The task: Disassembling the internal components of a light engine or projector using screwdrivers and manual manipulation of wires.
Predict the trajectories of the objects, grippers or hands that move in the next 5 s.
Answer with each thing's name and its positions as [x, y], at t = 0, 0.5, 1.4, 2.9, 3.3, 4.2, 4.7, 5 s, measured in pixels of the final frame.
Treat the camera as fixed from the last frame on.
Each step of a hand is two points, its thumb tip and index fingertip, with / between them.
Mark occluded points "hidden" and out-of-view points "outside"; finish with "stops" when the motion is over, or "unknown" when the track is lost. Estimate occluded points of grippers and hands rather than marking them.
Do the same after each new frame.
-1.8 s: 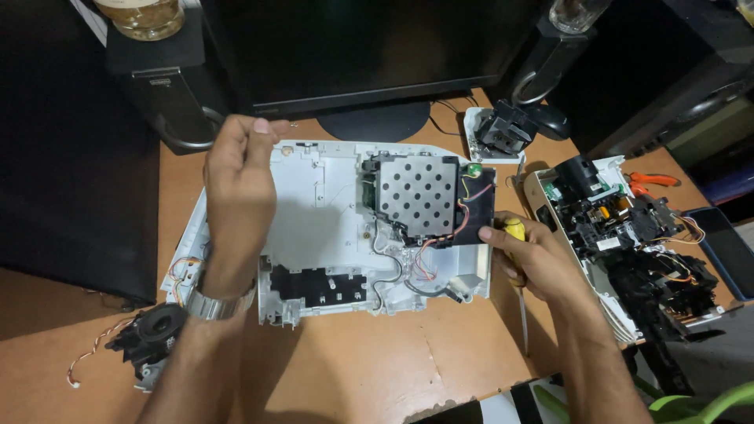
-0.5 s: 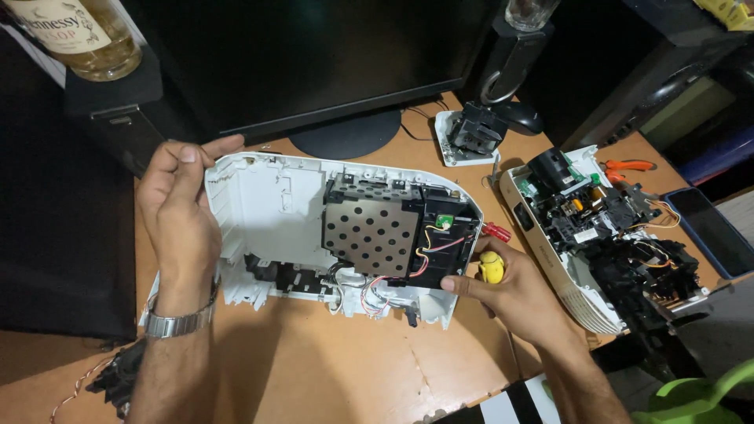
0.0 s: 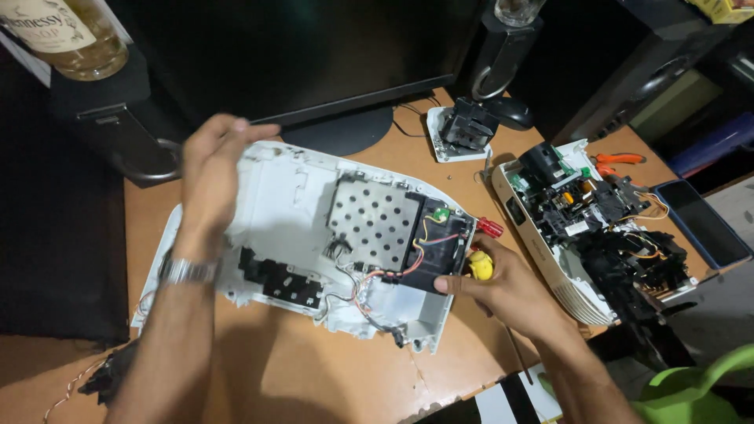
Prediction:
white projector base with perforated metal shield: [344, 245] [344, 243] [346, 248] [371, 232] [365, 225] [362, 217] [365, 216] [357, 218]
yellow-handled screwdriver: [481, 267] [459, 298] [501, 218] [488, 268] [456, 300] [434, 300] [474, 293] [510, 228]
left hand: [245, 125]/[261, 136] [326, 127]/[331, 140] [273, 139]/[280, 146] [308, 223]/[321, 232] [313, 183]/[318, 188] [322, 166]/[324, 179] [307, 153]/[314, 160] [347, 250]/[355, 248]
right hand: [431, 285]/[449, 256] [417, 275]/[434, 277] [461, 212]/[471, 231] [435, 238]/[453, 247] [408, 256]/[425, 272] [397, 246]/[404, 264] [456, 246]/[446, 246] [519, 220]/[526, 195]

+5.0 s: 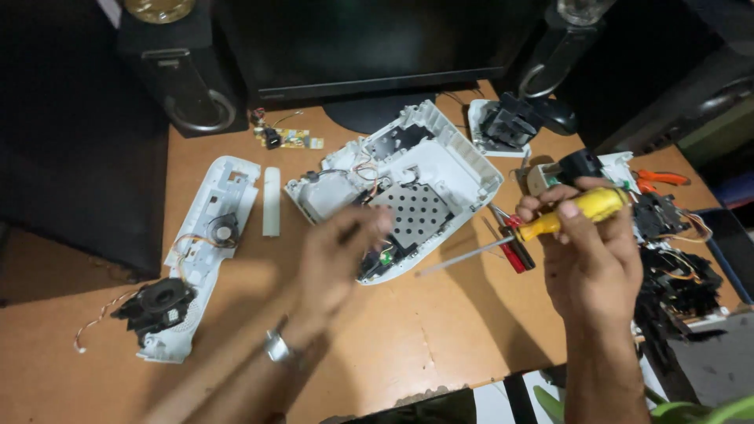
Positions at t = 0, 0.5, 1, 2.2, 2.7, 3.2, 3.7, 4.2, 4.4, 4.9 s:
yellow-handled screwdriver: [556, 219] [518, 247] [530, 247] [526, 240] [470, 224] [447, 230] stops
left hand: [387, 219]/[392, 220] [390, 292]/[397, 281] [395, 290]/[402, 280] [402, 305]/[402, 266] [411, 319]/[429, 320] stops
right hand: [568, 211]/[578, 188] [525, 237]/[557, 214] [541, 235]/[577, 218] [484, 246]/[565, 203] [436, 238]/[485, 192] [417, 241]/[449, 201] [417, 240]/[450, 199] [418, 238]/[453, 198] stops

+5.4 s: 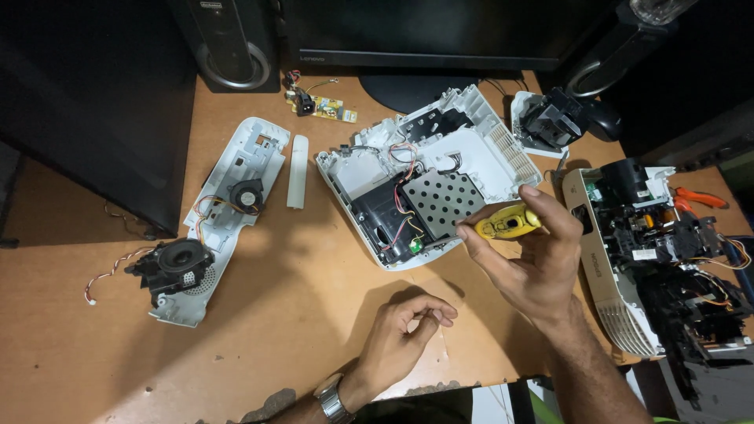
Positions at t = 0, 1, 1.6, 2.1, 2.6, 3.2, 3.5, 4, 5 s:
yellow-handled screwdriver: [504, 223] [497, 233] [500, 234] [501, 237] [504, 241] [501, 242] [498, 240] [482, 218] [476, 210]
left hand: [434, 314]/[453, 316] [435, 314]/[454, 316] [434, 314]/[453, 316] [436, 314]/[453, 315] [435, 312]/[452, 315] [435, 314]/[452, 315] [435, 312]/[453, 315] [433, 317]/[454, 316] [433, 232]/[448, 232]
right hand: [463, 232]/[524, 192] [456, 240]/[511, 204] [459, 238]/[518, 205] [457, 243]/[518, 207] [463, 246]/[522, 212] [461, 248]/[516, 213] [458, 244]/[516, 214] [467, 235]/[491, 189] [436, 232]/[518, 216]

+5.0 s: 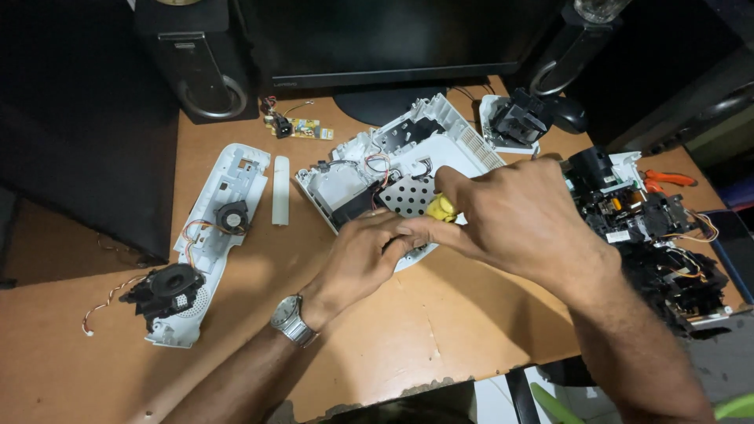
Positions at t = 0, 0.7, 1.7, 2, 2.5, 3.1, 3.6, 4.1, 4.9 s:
yellow-handled screwdriver: [441, 210] [441, 213] [421, 220] [431, 217] [643, 227] [559, 252] [550, 238] [544, 242] [552, 246]
left hand: [408, 234]/[424, 234] [415, 236]/[432, 236] [423, 248]/[411, 244] [415, 245]/[389, 246] [421, 212]/[428, 175] [405, 199]/[418, 177] [358, 156]/[355, 147] [344, 144]/[336, 138] [348, 138]/[355, 143]
right hand: [407, 234]/[480, 211] [409, 249]/[455, 205] [432, 230]/[437, 208] [396, 235]/[455, 220] [633, 243]/[643, 222] [551, 267]/[556, 249] [546, 268]/[546, 244] [538, 276]/[547, 240] [459, 260]/[451, 241]

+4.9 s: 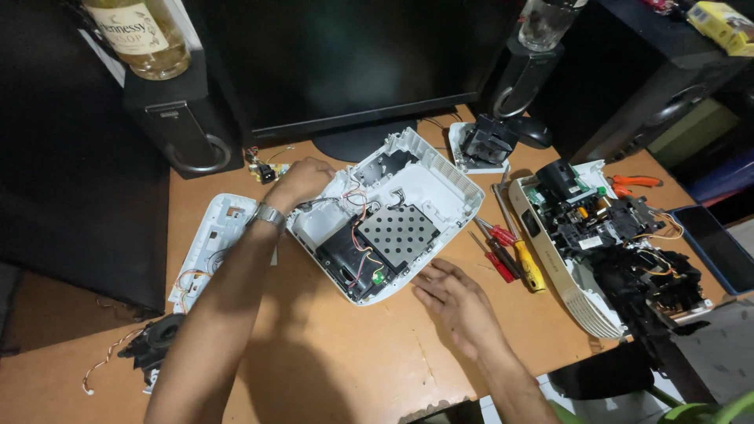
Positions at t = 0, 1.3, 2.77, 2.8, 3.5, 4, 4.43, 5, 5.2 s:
white projector base with perforated metal shield: [384, 217] [384, 231] [374, 232] stops
left hand: [328, 173]/[336, 177] [352, 264]/[343, 251] [393, 302]/[404, 309] [393, 302]/[404, 309] [370, 318]/[388, 319] [316, 298]/[320, 299] [197, 273]/[202, 263] [243, 273]/[219, 244] [248, 236]/[235, 230]
right hand: [440, 278]/[431, 260] [415, 189]/[446, 208] [353, 179]/[368, 175] [353, 179]/[368, 175] [420, 141]/[421, 141] [486, 258]/[491, 250] [466, 261]/[470, 243] [466, 260]/[471, 235] [472, 266]/[476, 235]

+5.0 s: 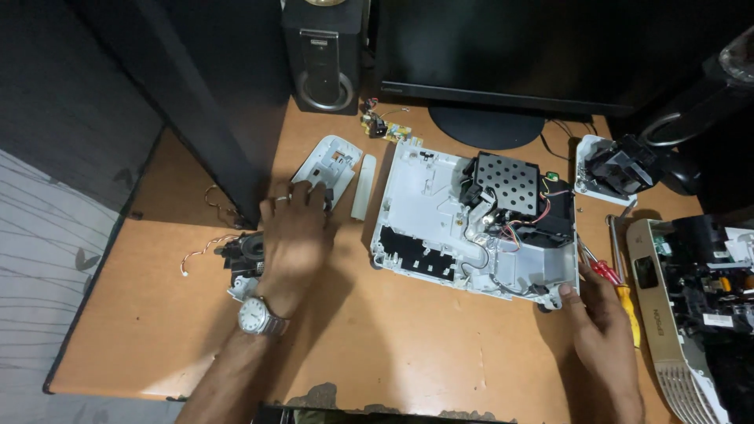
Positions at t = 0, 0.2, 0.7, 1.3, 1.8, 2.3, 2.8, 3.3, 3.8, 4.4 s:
left hand: [333, 220]/[321, 185] [353, 187]/[341, 176] [382, 132]/[382, 110] [385, 138]/[381, 120] [400, 174]/[416, 153] [467, 282]/[490, 268] [480, 321]/[503, 308] [474, 313]/[501, 302] [485, 318]/[507, 310] [478, 329]/[499, 322]
right hand: [566, 288]/[576, 264] [571, 297]/[583, 265] [595, 300]/[592, 276] [600, 299]/[592, 278] [638, 288]/[649, 275] outside outside outside outside [635, 290]/[636, 275]

